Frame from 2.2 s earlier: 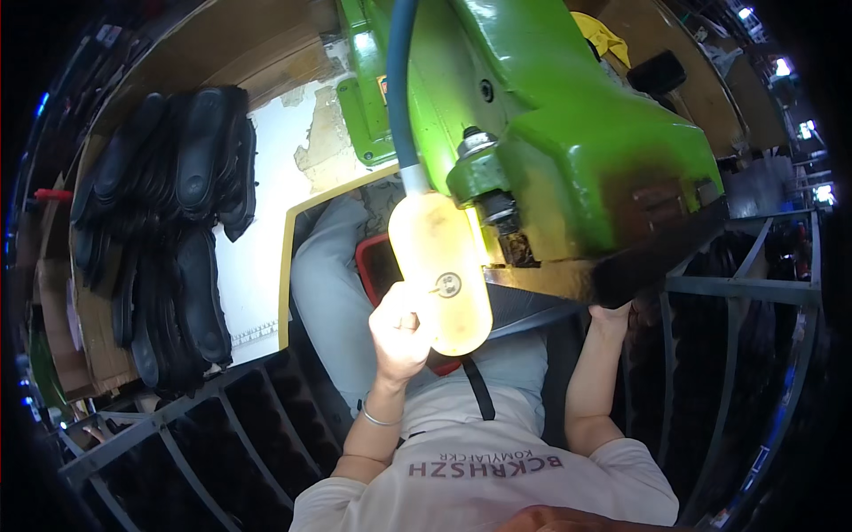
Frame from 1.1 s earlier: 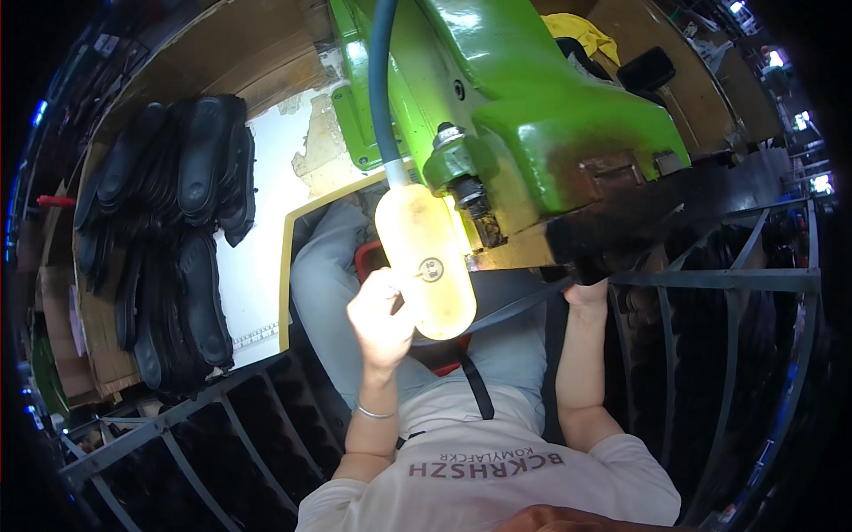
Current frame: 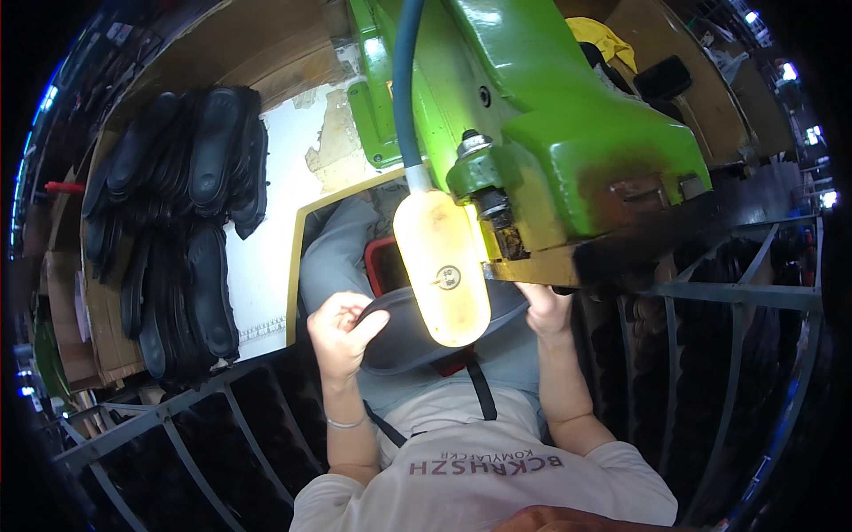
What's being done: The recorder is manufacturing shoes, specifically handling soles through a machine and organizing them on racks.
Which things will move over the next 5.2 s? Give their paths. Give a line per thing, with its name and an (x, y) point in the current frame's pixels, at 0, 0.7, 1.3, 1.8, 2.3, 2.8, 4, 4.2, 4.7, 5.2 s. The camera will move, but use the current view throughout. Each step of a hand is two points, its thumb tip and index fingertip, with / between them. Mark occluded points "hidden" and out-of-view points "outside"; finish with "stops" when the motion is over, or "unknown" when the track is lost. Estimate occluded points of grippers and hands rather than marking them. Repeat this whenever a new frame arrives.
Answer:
black rubber shoe sole: (423, 332) (534, 301) (561, 52) (555, 54) (550, 57) (545, 59) (538, 59) (532, 59) stops
left hand: (384, 314)/(371, 305) (458, 341)/(454, 326) (450, 319)/(451, 318) (297, 242)/(291, 236) (253, 192)/(231, 194) (266, 207)/(261, 210) (533, 49)/(518, 33) (524, 66)/(516, 50) (523, 71)/(509, 53) (495, 109)/(484, 100)
right hand: (525, 266)/(519, 248) (601, 245)/(612, 220) (616, 98)/(608, 94) (586, 99)/(590, 97) (498, 294)/(499, 274) (473, 307)/(469, 300) (621, 90)/(630, 76) (614, 94)/(620, 85) (609, 101)/(609, 94) (606, 86)/(606, 89)

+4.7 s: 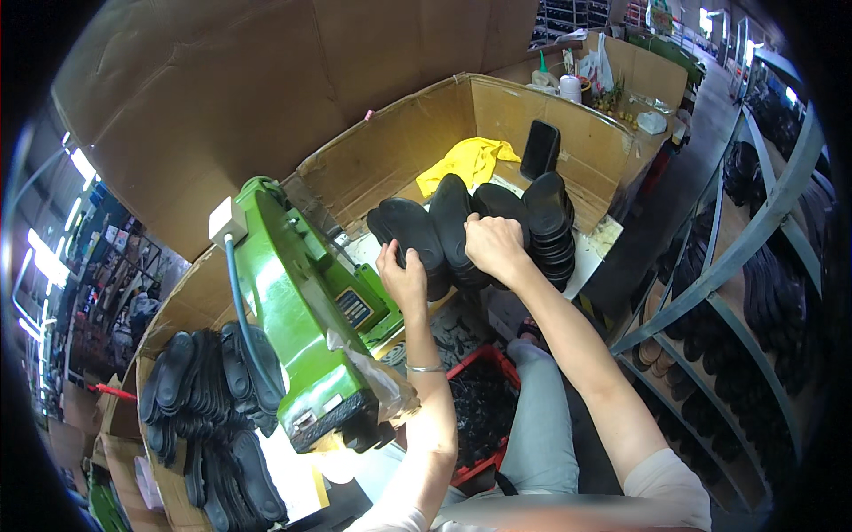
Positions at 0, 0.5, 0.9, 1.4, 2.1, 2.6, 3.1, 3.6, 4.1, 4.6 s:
black rubber shoe sole: (262, 363) (262, 363) (262, 363) (336, 442) (453, 465) (466, 453) (482, 442) (450, 426) (484, 396) (427, 440)
left hand: (407, 252)/(393, 242) (395, 300)/(387, 296) (278, 386)/(255, 387) (317, 459)/(291, 457) (438, 449)/(434, 432) (462, 448)/(459, 452) (446, 441)/(439, 433) (406, 444)/(401, 430) (443, 422)/(433, 408) (385, 459)/(373, 442)
right hand: (476, 234)/(478, 223) (467, 224)/(474, 221) (478, 269)/(475, 245) (438, 464)/(441, 412) (476, 503)/(473, 476) (485, 503)/(472, 480) (530, 470)/(523, 437) (501, 357)/(501, 331) (531, 322)/(533, 291) (484, 377)/(480, 355)

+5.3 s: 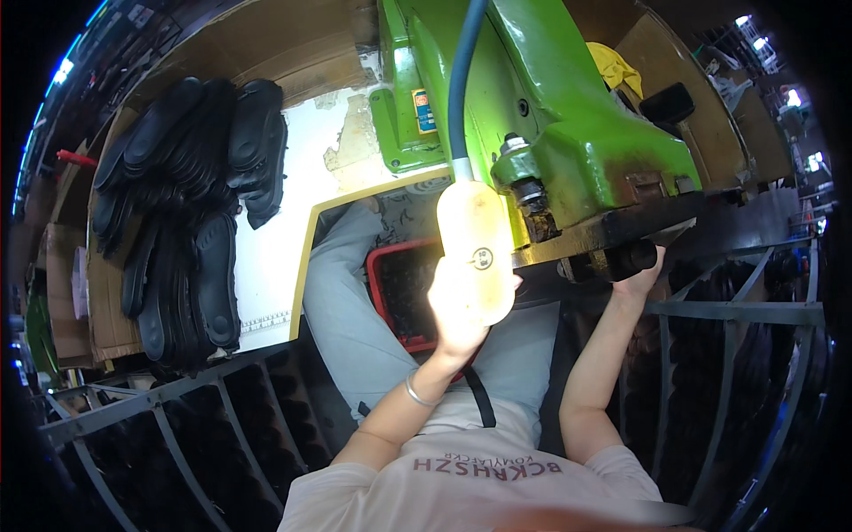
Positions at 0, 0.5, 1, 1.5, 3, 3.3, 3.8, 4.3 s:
black rubber shoe sole: (546, 281) (437, 319) (497, 323) (538, 322) (502, 312) (433, 325) (529, 306) (658, 140)
left hand: (508, 286)/(490, 264) (379, 311)/(374, 304) (507, 281)/(501, 280) (487, 291)/(485, 283) (424, 316)/(414, 295) (385, 333)/(366, 332) (440, 335)/(437, 324) (282, 138)/(257, 129)
right hand: (635, 226)/(650, 203) (534, 275)/(543, 236) (516, 283)/(549, 246) (582, 360)/(579, 337) (572, 267)/(573, 248) (515, 284)/(521, 252) (568, 278)/(576, 250) (664, 153)/(664, 153)

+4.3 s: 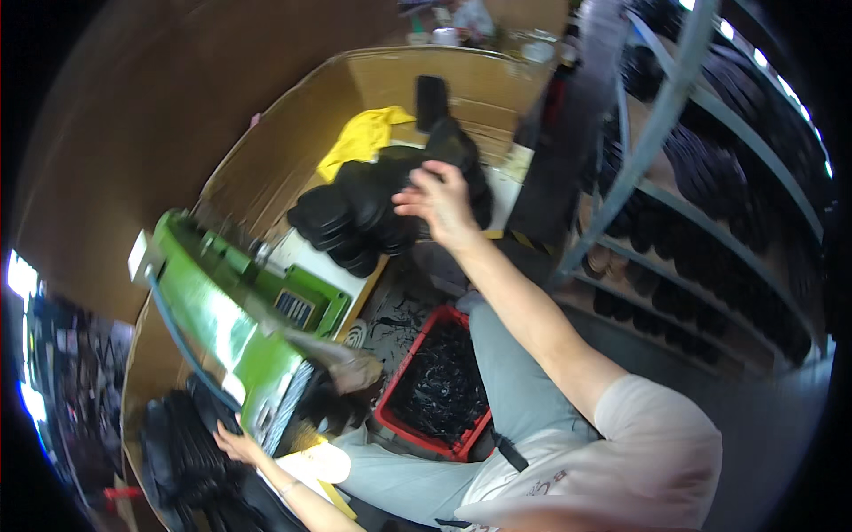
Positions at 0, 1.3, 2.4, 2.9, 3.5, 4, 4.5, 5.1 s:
black rubber shoe sole: (213, 406) (444, 412) (385, 447) (419, 376) (387, 470) (429, 424) (451, 391) (386, 447)
left hand: (231, 410)/(212, 415) (423, 395)/(421, 403) (367, 466)/(358, 458) (398, 422)/(383, 416) (383, 491)/(376, 486) (406, 394)/(403, 392) (411, 411)/(396, 408) (363, 474)/(357, 471)
right hand: (413, 175)/(422, 167) (483, 450)/(464, 431) (429, 348)/(415, 332) (438, 280)/(430, 258) (397, 393)/(384, 373) (443, 422)/(429, 396) (516, 360)/(502, 342) (403, 392)/(397, 370)

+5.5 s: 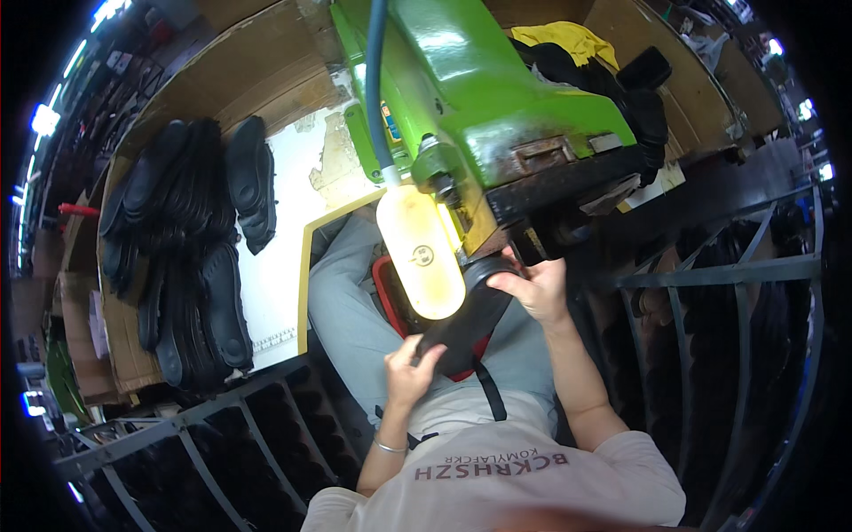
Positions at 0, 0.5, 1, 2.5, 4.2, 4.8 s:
black rubber shoe sole: (469, 314) (514, 285) (533, 287) (644, 146) (681, 172) (607, 268)
left hand: (439, 349)/(430, 341) (474, 299)/(463, 279) (477, 279)/(459, 263) (384, 294)/(389, 296) (298, 256)/(291, 255) (262, 199)/(243, 192)
right hand: (484, 280)/(499, 250) (565, 298)/(558, 287) (574, 322)/(572, 302) (658, 209)/(664, 190) (680, 242)/(687, 218) (638, 330)/(644, 293)

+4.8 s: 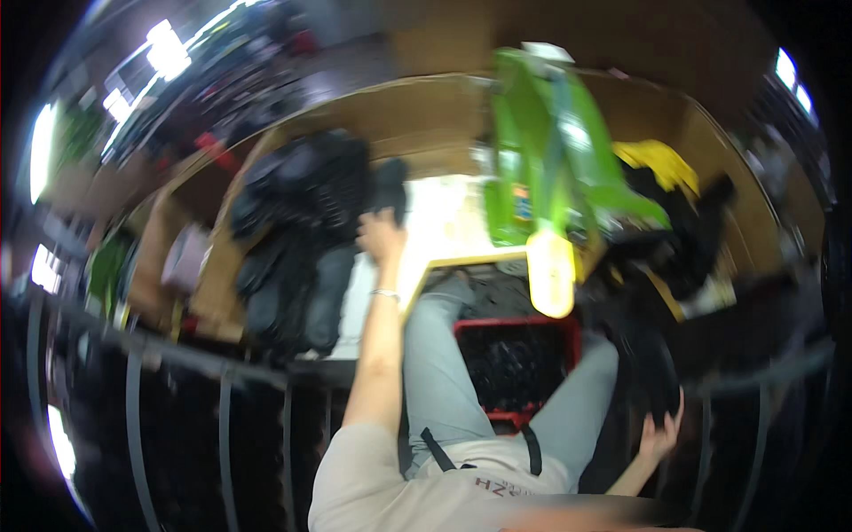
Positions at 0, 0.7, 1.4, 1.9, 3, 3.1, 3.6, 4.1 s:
black rubber shoe sole: hidden (657, 205) (657, 205) (661, 217) (678, 415) (676, 468) outside outside
black rubber shoe sole: (650, 359) (703, 269) (704, 262) (704, 262) (704, 262) (704, 262) hidden hidden
bundle of stacked black soles: (670, 237) (670, 237) (675, 229) (678, 234) (683, 446) (674, 499) outside outside
left hand: (386, 229)/(372, 217) (612, 295)/(610, 293) (637, 221)/(641, 235) (656, 216)/(654, 229) (667, 416)/(654, 411) (678, 467)/(668, 454) outside outside
right hand: (665, 412)/(676, 382) (698, 296)/(716, 293) (705, 233)/(688, 257) (698, 240)/(689, 261) (679, 491)/(666, 486) outside/(642, 528) outside outside

